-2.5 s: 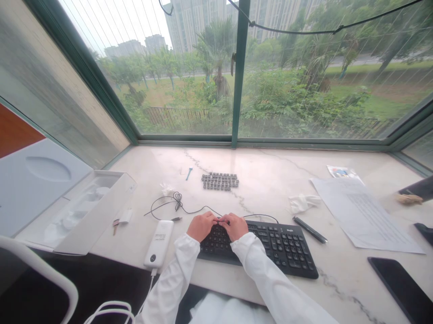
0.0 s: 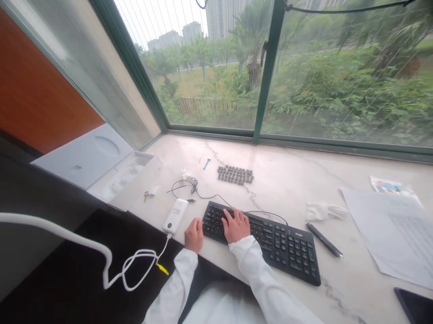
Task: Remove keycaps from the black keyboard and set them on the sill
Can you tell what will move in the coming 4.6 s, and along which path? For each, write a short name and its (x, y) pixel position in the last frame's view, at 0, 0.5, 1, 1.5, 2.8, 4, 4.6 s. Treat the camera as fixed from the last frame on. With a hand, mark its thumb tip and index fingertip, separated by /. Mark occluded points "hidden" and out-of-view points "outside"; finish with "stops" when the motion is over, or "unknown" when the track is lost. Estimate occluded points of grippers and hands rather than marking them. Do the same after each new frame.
black keycap: hidden hidden hidden hidden (226, 164) (231, 212) (231, 210)
right hand: (225, 219)/(225, 210) (218, 217)/(218, 208) (220, 216)/(221, 208) (226, 212)/(227, 205) (225, 161)/(228, 163) (233, 211)/(234, 212) (232, 212)/(231, 212)

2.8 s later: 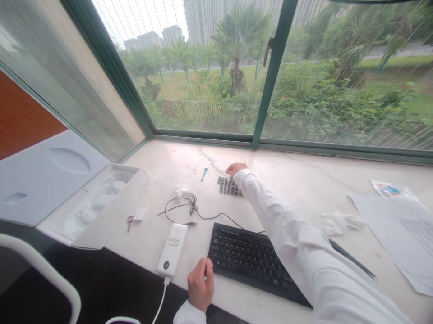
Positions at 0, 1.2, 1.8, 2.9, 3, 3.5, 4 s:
black keycap: (227, 174) (242, 234) stops
right hand: (226, 171)/(229, 173) (243, 233)/(244, 234) stops

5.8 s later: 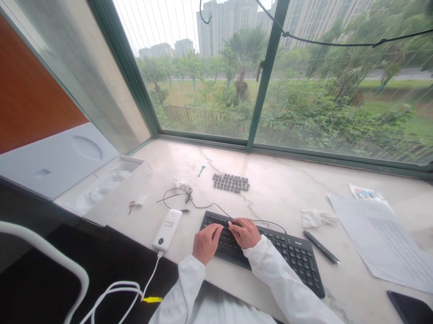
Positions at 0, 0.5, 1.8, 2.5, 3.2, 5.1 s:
left hand: (219, 230)/(223, 230) (227, 220)/(228, 222) (227, 220)/(228, 223) (210, 242)/(214, 249) (210, 248)/(214, 259) (208, 246)/(210, 260)
right hand: (231, 227)/(228, 224) (234, 227)/(229, 224) (233, 228)/(228, 224) (233, 228)/(228, 223) (232, 174)/(232, 175) (227, 175)/(228, 175)

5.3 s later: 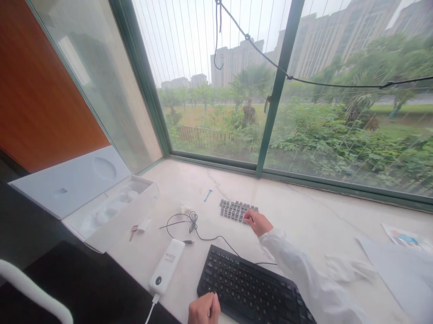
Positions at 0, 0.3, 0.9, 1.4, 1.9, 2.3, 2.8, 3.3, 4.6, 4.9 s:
black keycap: (246, 219) (265, 248) (241, 261) (241, 260) (241, 261) (241, 261) (241, 261) (242, 262) stops
right hand: (246, 220)/(245, 219) (263, 248)/(261, 249) (239, 261)/(241, 262) (240, 260)/(243, 259) (241, 261)/(242, 260) (241, 260)/(242, 262) (242, 260)/(243, 261) (242, 260)/(243, 262) (245, 262)/(243, 263) (246, 265)/(244, 265)

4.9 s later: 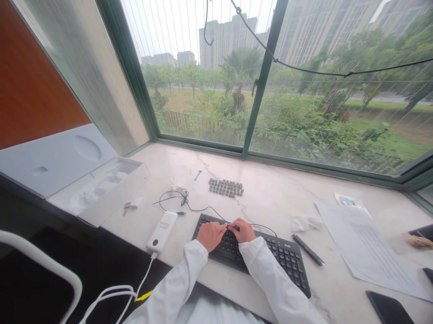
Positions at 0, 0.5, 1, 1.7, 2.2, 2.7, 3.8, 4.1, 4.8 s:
left hand: (225, 228)/(227, 225) (222, 228)/(224, 223) (218, 232)/(222, 227) (219, 234)/(222, 230) (216, 236)/(219, 231) (218, 238)/(222, 233) (219, 234)/(222, 230) stops

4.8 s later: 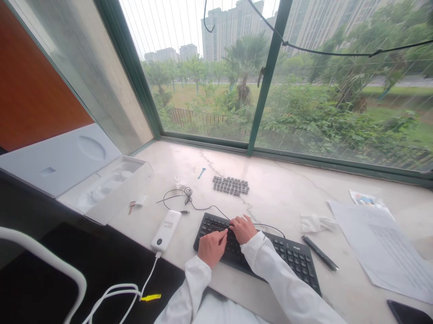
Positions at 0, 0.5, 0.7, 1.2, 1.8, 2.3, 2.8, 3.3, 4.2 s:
left hand: (225, 235)/(228, 231) (226, 235)/(230, 231) (226, 235)/(229, 231) (226, 235)/(228, 231) (228, 230)/(231, 226) (229, 230)/(230, 229) (230, 228)/(228, 235) (229, 228)/(229, 231) (225, 240)/(230, 235)

